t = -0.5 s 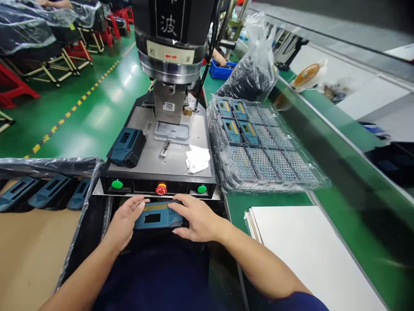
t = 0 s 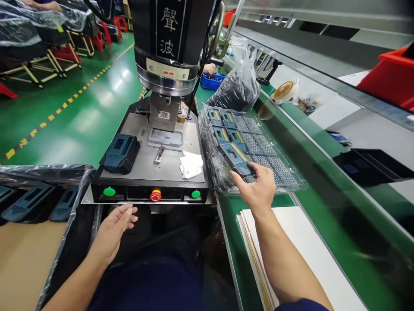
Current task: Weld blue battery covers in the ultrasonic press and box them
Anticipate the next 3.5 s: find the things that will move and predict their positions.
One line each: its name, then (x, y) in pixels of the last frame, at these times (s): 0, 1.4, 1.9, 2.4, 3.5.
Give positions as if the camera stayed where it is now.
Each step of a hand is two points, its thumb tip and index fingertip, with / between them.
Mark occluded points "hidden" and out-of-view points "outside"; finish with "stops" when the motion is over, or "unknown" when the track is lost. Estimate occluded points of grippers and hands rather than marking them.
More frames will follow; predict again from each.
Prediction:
blue battery cover: (120, 150) hidden hidden (157, 222) (163, 227)
yellow translucent strip: hidden hidden outside (327, 272) (169, 212)
right hand: (233, 172)/(247, 162) outside outside (331, 268)/(334, 260) (177, 231)/(171, 227)

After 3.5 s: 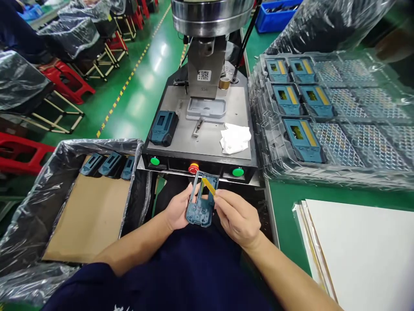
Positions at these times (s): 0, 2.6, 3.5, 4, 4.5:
blue battery cover: (202, 200) (204, 107) (208, 107) stops
yellow translucent strip: (209, 186) (202, 111) (202, 109) (202, 109) hidden
left hand: (193, 183)/(210, 186) (153, 182)/(163, 175) (168, 178)/(161, 163) (175, 178)/(166, 165) (186, 186)/(183, 175)
right hand: (217, 206)/(211, 201) (207, 109)/(208, 106) (218, 162)/(227, 174) (232, 170)/(237, 183) (235, 172)/(239, 186)

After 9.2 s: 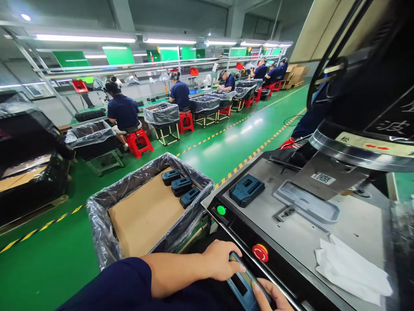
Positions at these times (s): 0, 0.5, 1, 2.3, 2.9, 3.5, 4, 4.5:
blue battery cover: (247, 284) (246, 282) (266, 272) hidden outside outside stops
yellow translucent strip: hidden (250, 277) (265, 260) hidden hidden outside stops
left hand: (246, 273)/(240, 257) (241, 262)/(239, 251) (238, 232)/(240, 233) (240, 252)/(232, 242) (233, 251)/(226, 242) (237, 260)/(233, 251) (256, 281)/(252, 271) (247, 273)/(245, 265)

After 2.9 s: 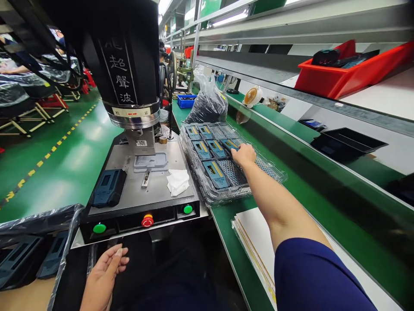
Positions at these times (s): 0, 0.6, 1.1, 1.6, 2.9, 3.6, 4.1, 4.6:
blue battery cover: (109, 187) (109, 187) (109, 187) (109, 187) (109, 187) (103, 181) (135, 247) (157, 255)
yellow translucent strip: hidden hidden outside outside (157, 262) (169, 245) (169, 231) (161, 243)
left hand: (124, 250)/(122, 245) (134, 248)/(131, 243) (152, 242)/(150, 236) (146, 245)/(144, 239) (40, 258)/(38, 257) (107, 193)/(93, 184) (118, 248)/(135, 240) (143, 246)/(160, 247)
right hand: (231, 149)/(238, 148) (279, 190)/(283, 188) outside outside (162, 250)/(166, 250) (176, 234)/(178, 233) (176, 224)/(179, 221) (171, 233)/(173, 231)

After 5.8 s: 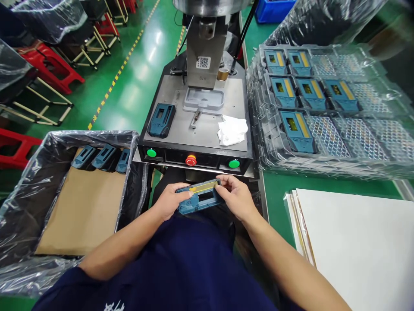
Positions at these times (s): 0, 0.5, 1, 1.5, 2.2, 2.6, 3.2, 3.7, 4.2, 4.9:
blue battery cover: (200, 197) (199, 203) (190, 179) (193, 160) (208, 98) (203, 98) (199, 97) (205, 96) stops
yellow translucent strip: (203, 187) (200, 190) (182, 173) (185, 162) (202, 100) (199, 102) (195, 98) (200, 99) (200, 99) hidden
left hand: (195, 193)/(195, 190) (198, 197)/(208, 191) (189, 175)/(187, 169) (191, 170)/(190, 161) (159, 173)/(160, 173) (159, 170)/(161, 171) (159, 168)/(160, 167) (169, 168)/(163, 155) (174, 171)/(170, 163) (181, 176)/(180, 171)
right hand: (216, 184)/(216, 177) (207, 185)/(203, 178) (189, 200)/(197, 169) (205, 176)/(207, 145) (219, 104)/(215, 95) (206, 100)/(207, 95) (196, 105)/(200, 102) (223, 160)/(225, 168) (224, 164)/(223, 171) (228, 153)/(226, 159)

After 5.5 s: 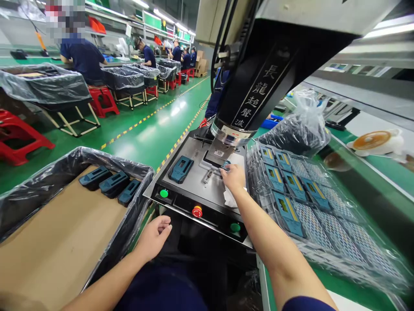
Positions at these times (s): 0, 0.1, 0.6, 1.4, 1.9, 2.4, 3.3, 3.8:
blue battery cover: (218, 162) (218, 161) (216, 160) (197, 220) (197, 239) (195, 238) (191, 244) (201, 241)
yellow translucent strip: hidden hidden (213, 160) (196, 218) (197, 231) (195, 232) (191, 235) (199, 230)
left hand: (171, 225)/(171, 220) (169, 226)/(170, 220) (170, 226)/(170, 221) (188, 221)/(184, 200) (194, 226)/(188, 228) (195, 230)/(187, 221) (189, 223)/(185, 221) (192, 216)/(189, 215)
right hand: (222, 169)/(224, 167) (220, 167)/(224, 165) (220, 164)/(220, 166) (210, 213)/(211, 223) (201, 234)/(202, 234) (202, 233)/(199, 234) (197, 235)/(194, 233) (212, 267)/(209, 235)

